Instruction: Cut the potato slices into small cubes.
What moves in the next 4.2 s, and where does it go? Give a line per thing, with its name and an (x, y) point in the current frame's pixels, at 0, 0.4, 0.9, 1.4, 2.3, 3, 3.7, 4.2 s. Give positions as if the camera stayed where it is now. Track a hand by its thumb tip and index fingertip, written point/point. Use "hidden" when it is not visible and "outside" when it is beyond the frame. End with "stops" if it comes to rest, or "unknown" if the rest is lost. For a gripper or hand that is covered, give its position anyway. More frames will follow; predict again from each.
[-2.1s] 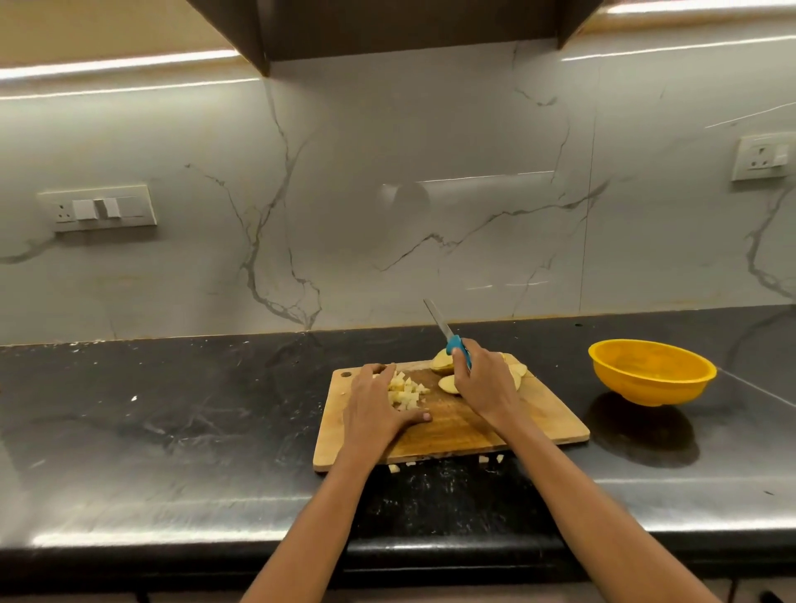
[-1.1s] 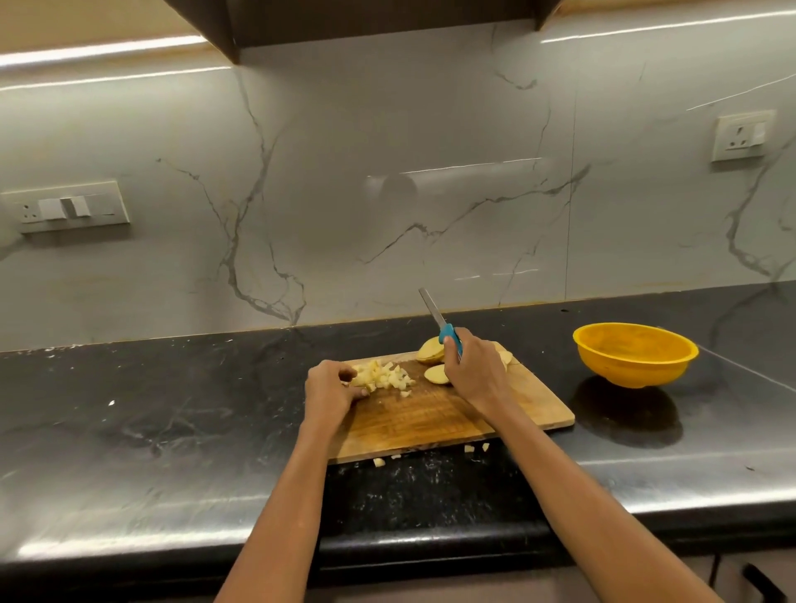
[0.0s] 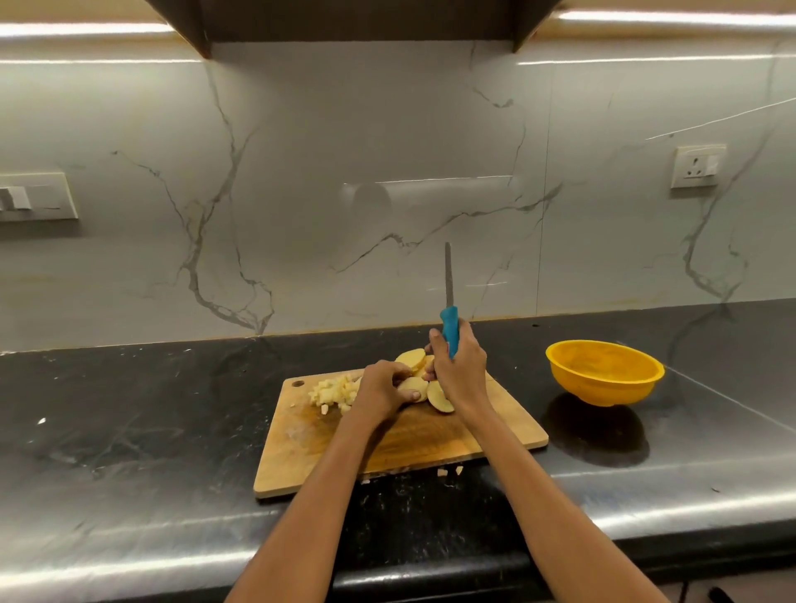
knife with blue handle: (450, 313) (450, 320) (455, 320) (457, 321) (441, 434) (421, 443) (434, 454) (422, 447)
round potato slice: (413, 389) (413, 390) (410, 385) (404, 374) (407, 434) stops
left hand: (419, 391)/(412, 369) (414, 394)/(413, 365) (409, 387)/(410, 361) (400, 370)/(399, 352) (406, 436)/(398, 410) (408, 438)/(400, 416) (400, 434)/(396, 413) (399, 433)/(397, 413)
right hand: (433, 328)/(443, 319) (438, 335)/(449, 347) (441, 332)/(451, 347) (440, 332)/(451, 346) (433, 431)/(445, 465) (432, 469)/(435, 456) (432, 475)/(446, 472) (424, 469)/(436, 463)

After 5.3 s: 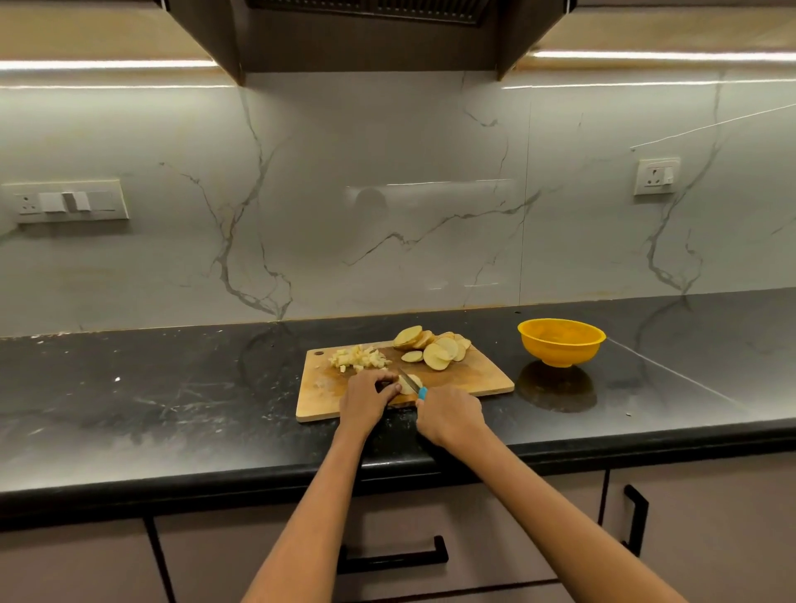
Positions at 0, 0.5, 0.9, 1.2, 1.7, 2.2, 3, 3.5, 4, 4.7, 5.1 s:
knife with blue handle: (420, 392) (426, 412) (424, 395) (417, 394) (416, 404) (450, 380) (443, 395) (433, 398) (425, 399) (439, 399) (430, 398)
left hand: (398, 383)/(395, 373) (397, 382)/(395, 374) (390, 382)/(389, 374) (392, 383)/(391, 376) (391, 383)/(391, 378) (391, 392)/(411, 359) (412, 390)/(399, 396) (410, 387)/(404, 378) (409, 387)/(405, 392) (405, 384)/(398, 376) (404, 386)/(398, 374)
right hand: (418, 398)/(433, 404) (430, 427)/(437, 423) (418, 401)/(435, 410) (413, 401)/(428, 407) (418, 423)/(426, 423) (447, 385)/(458, 399) (436, 397)/(449, 409) (432, 405)/(445, 415) (440, 425)/(442, 421) (435, 406)/(453, 414) (425, 403)/(441, 417)

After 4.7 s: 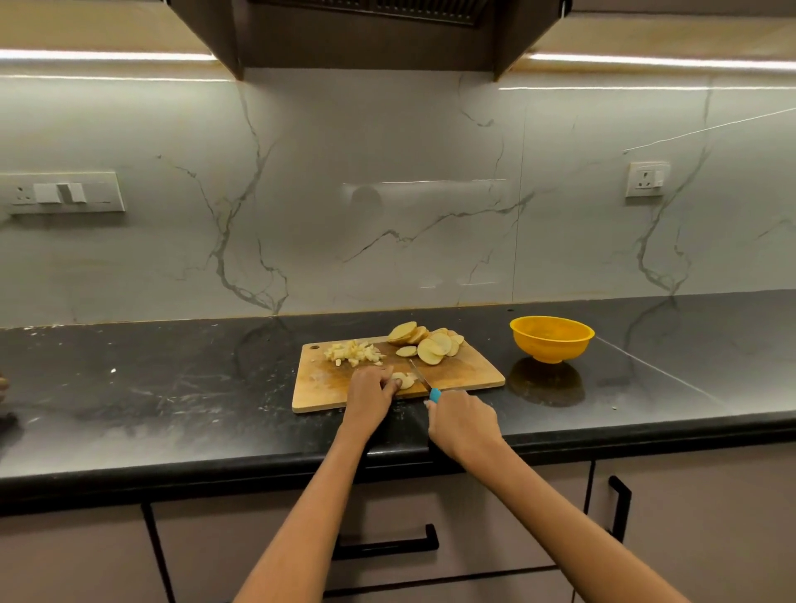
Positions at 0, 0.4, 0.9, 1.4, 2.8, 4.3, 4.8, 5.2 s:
knife with blue handle: (432, 392) (424, 391) (414, 386) (426, 390) (429, 394) (392, 355) (401, 327) (398, 324)
round potato slice: (403, 379) (401, 380) (401, 380) (406, 380) (399, 380) (369, 361) hidden hidden
left hand: (398, 376)/(392, 369) (398, 379)/(392, 367) (397, 380)/(393, 372) (398, 379)/(394, 370) (383, 375)/(380, 366) (357, 354)/(351, 343) (356, 348)/(344, 342) (363, 360)/(341, 350)
right hand: (428, 397)/(445, 406) (418, 395)/(434, 409) (412, 394)/(427, 406) (425, 401)/(437, 404) (424, 399)/(440, 409) (392, 363)/(398, 374) (397, 328)/(404, 343) (394, 325)/(399, 335)

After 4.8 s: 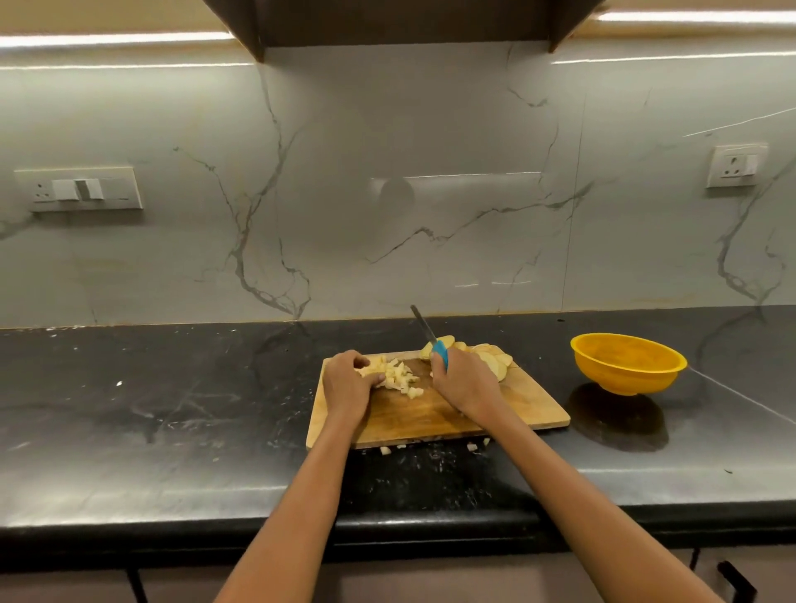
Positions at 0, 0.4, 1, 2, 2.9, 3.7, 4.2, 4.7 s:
knife with blue handle: (438, 346) (434, 342) (458, 319) (478, 311) (476, 316) (483, 318) (469, 325) (479, 322)
small round potato slice: (443, 373) (443, 373) (443, 373) (443, 373) (446, 371) (444, 373) (439, 348) (432, 375)
left hand: (384, 368)/(370, 360) (392, 383)/(366, 369) (379, 354)/(377, 349) (389, 353)/(405, 365) (457, 370)/(444, 364) (439, 366)/(437, 351) (428, 346)/(426, 336) (428, 364)/(425, 355)
right hand: (433, 348)/(441, 364) (429, 343)/(435, 354) (451, 327)/(463, 336) (471, 321)/(484, 331) (470, 324)/(482, 330) (477, 326)/(489, 335) (463, 343)/(477, 333) (470, 325)/(472, 344)

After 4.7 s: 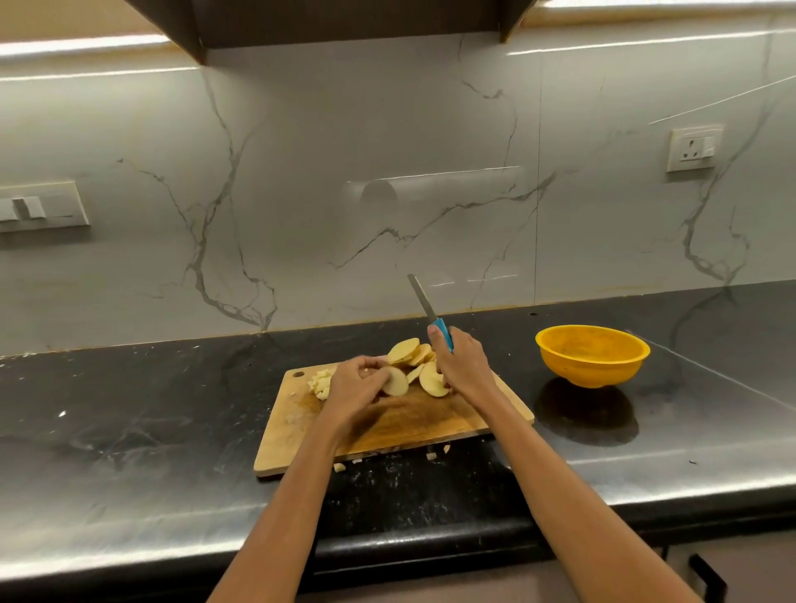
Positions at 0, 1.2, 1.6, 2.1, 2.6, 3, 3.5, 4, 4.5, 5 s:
knife with blue handle: (439, 322) (415, 421) (445, 458) (422, 431) (406, 425) (438, 447) (412, 432) (404, 427) (446, 425) (451, 436)
small round potato slice: (393, 382) (396, 412) (400, 411) (397, 412) (401, 412) (396, 413) (397, 411) (399, 412) (398, 412) (403, 418)
left hand: (389, 370)/(387, 360) (399, 408)/(392, 397) (397, 409)/(392, 399) (387, 405)/(388, 395) (389, 407)/(388, 400) (380, 404)/(381, 391) (381, 411)/(380, 400) (382, 412)/(381, 405) (367, 411)/(382, 388) (396, 421)/(403, 397)
right hand: (429, 326)/(434, 346) (418, 437)/(429, 459) (441, 473)/(462, 481) (417, 436)/(439, 470) (412, 450)/(426, 464) (437, 456)/(467, 492) (408, 441)/(432, 476) (405, 447)/(422, 465) (440, 431)/(460, 444) (449, 441)/(471, 469)

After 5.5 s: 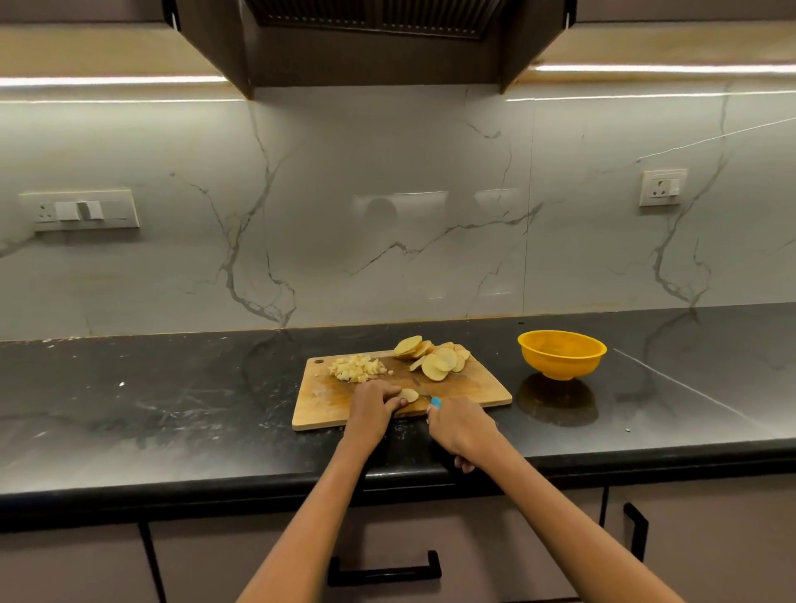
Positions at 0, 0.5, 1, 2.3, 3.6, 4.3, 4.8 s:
knife with blue handle: (434, 400) (421, 398) (425, 414) (429, 428) (424, 415) (407, 408) (418, 402)
left hand: (405, 394)/(402, 390) (405, 397)/(400, 385) (405, 396)/(401, 385) (402, 396)/(398, 385) (389, 392)/(388, 382) (391, 397)/(390, 393) (391, 389)/(391, 386)
right hand: (430, 403)/(449, 436) (423, 411)/(433, 431) (432, 434)/(438, 431) (433, 443)/(445, 441) (419, 422)/(435, 434) (408, 417)/(423, 442) (418, 406)/(430, 416)

